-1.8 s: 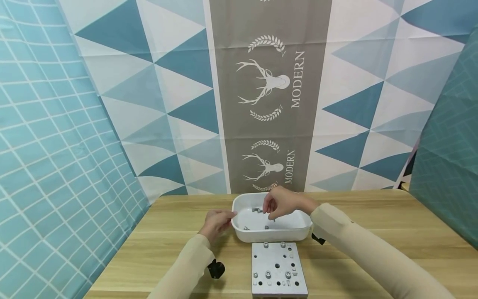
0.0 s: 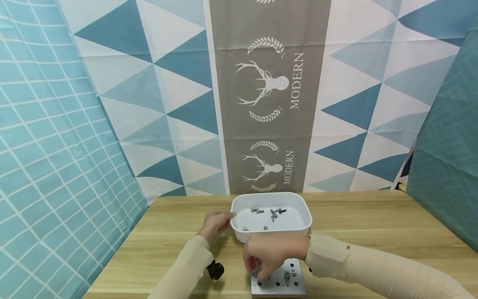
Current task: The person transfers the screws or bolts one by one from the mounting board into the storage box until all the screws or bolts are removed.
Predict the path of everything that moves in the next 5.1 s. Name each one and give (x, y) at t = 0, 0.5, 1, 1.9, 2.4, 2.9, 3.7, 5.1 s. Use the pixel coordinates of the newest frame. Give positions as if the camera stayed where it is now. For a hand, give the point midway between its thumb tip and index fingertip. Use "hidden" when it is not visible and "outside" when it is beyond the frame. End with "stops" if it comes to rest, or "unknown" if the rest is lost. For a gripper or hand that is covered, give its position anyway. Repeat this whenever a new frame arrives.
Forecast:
silver socket-head bolt: (255, 275) (254, 275) (255, 275) (256, 273) (258, 256) (263, 240) (265, 217) (261, 197)
right hand: (251, 279) (251, 279) (252, 279) (253, 273) (257, 256) (261, 241) (263, 216) (259, 196)

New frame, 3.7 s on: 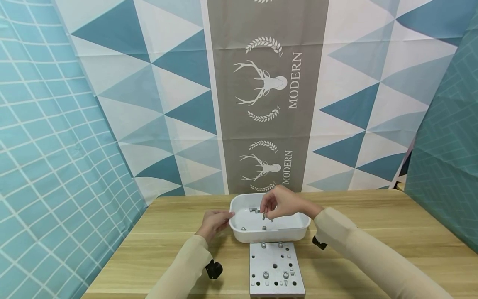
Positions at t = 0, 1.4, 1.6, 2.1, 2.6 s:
silver socket-head bolt: (264, 217) (260, 197) (260, 198) (264, 208) hidden
right hand: (262, 216) (257, 196) (257, 198) (261, 204) unknown

